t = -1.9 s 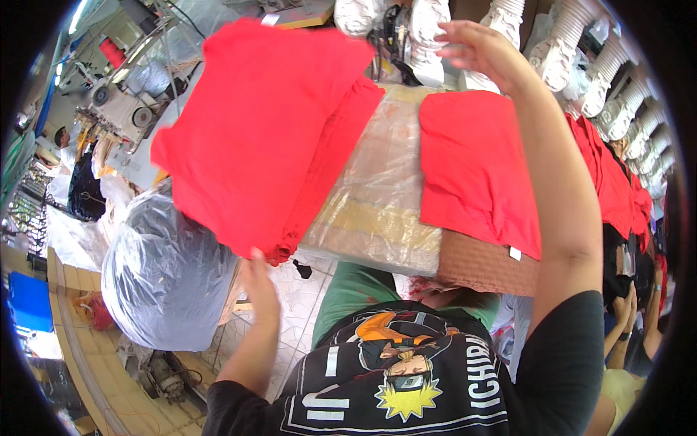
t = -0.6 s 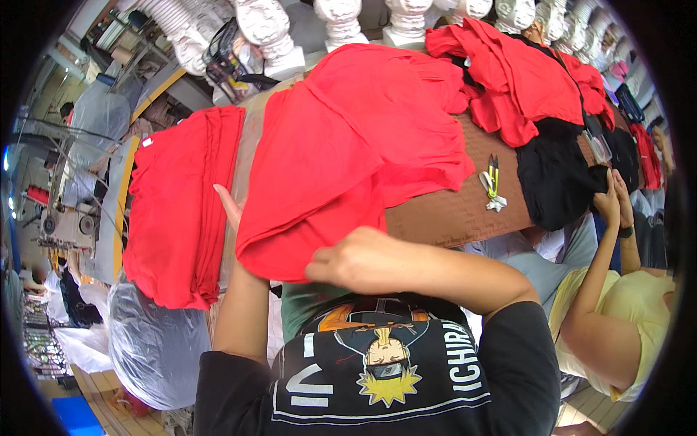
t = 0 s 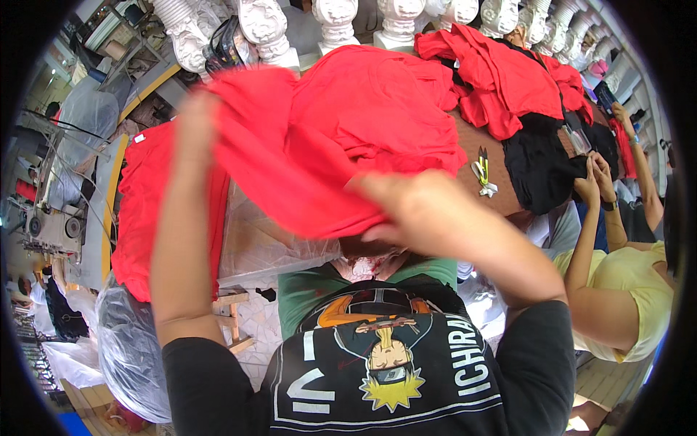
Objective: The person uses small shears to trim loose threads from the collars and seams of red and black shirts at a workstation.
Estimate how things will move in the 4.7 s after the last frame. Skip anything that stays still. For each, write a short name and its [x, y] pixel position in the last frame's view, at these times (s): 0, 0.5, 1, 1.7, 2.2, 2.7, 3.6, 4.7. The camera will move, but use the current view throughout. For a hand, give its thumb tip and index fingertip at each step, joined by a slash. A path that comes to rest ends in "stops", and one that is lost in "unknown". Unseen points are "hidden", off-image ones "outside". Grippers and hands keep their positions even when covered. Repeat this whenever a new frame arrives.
red T-shirt: [305, 153] [323, 95] [283, 8] [377, 155] [364, 150] [361, 150] [361, 149] [358, 156]
yellow and black thread snips: [481, 169] [481, 169] [481, 169] [483, 156] [488, 158] [477, 170] [445, 203] [513, 174]
right hand: [383, 231]/[372, 191] outside [614, 95]/[603, 67] [476, 157]/[485, 152] [489, 159]/[491, 153] [483, 143]/[479, 141] [430, 215]/[434, 194] [516, 184]/[514, 165]

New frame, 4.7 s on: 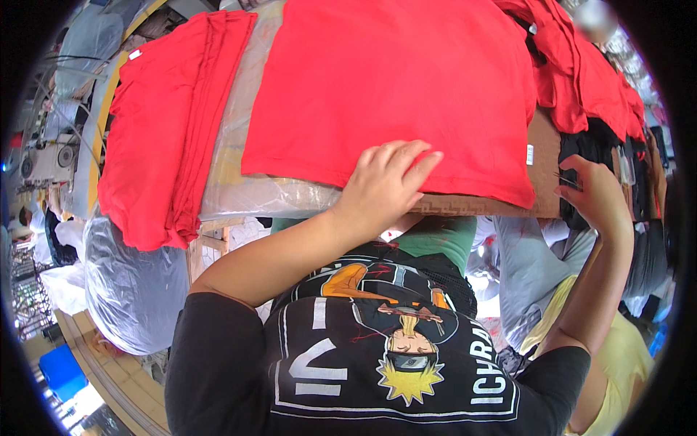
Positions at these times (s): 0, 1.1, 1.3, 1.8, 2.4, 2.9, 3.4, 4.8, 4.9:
red T-shirt: [392, 93] [409, 81] [411, 85] [402, 89] [402, 89] [418, 79] [409, 76] [291, 59] [306, 80]
yellow and black thread snips: [570, 180] [610, 149] [572, 140] [457, 132] [462, 136] [426, 171] [467, 55] [444, 9] [494, 101]
left hand: [421, 188]/[432, 169] [279, 150]/[287, 116] [294, 183]/[305, 167] [296, 139]/[284, 116] [260, 229]/[274, 205] [334, 148]/[335, 133] [299, 73]/[315, 77] [297, 96]/[305, 83] [307, 146]/[314, 137]
right hand: [568, 192]/[572, 170] [589, 125]/[582, 120] [556, 134]/[559, 133] [445, 129]/[443, 116] [445, 134]/[444, 120] [406, 165]/[413, 135] [439, 51]/[450, 56] [409, 12]/[420, 26] [456, 99]/[458, 109]

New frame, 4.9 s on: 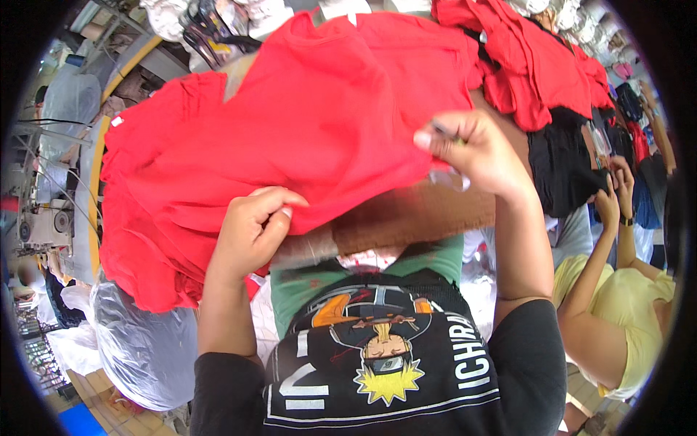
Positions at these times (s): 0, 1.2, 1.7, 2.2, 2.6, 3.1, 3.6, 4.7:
red T-shirt: [278, 147] [288, 174] [286, 172] [286, 171] [289, 174] [290, 173] [297, 182] [284, 171]
yellow and black thread snips: [446, 132] [439, 170] [433, 155] [441, 171] [427, 181] [427, 184] [430, 185] [407, 202]
left hand: [290, 208]/[294, 197] [402, 194]/[407, 173] [404, 172]/[402, 162] [398, 156]/[389, 166] [405, 163]/[390, 162] [408, 160]/[389, 161] [427, 210]/[405, 204] [374, 179]/[377, 182]
right hand: [413, 138]/[418, 144] [417, 176]/[418, 189] [414, 161]/[414, 165] [421, 180]/[431, 157] [421, 188]/[423, 174] [420, 191]/[427, 182] [427, 189]/[433, 179] [405, 210]/[411, 204]

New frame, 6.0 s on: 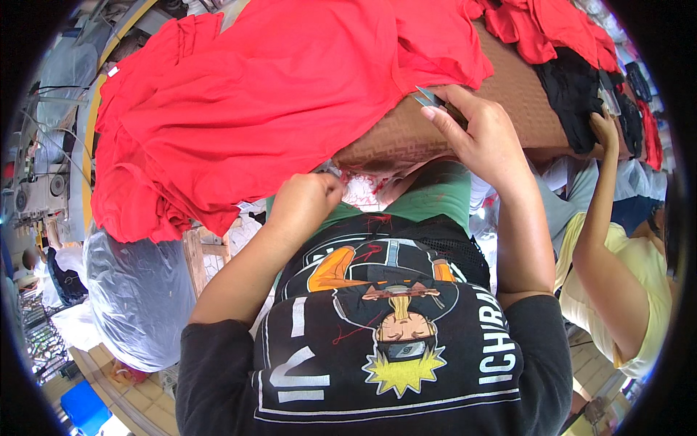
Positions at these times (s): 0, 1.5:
yellow and black thread snips: [433, 101] [482, 62]
left hand: [341, 200]/[332, 191] [369, 118]/[386, 85]
right hand: [428, 111]/[442, 104] [479, 72]/[484, 53]

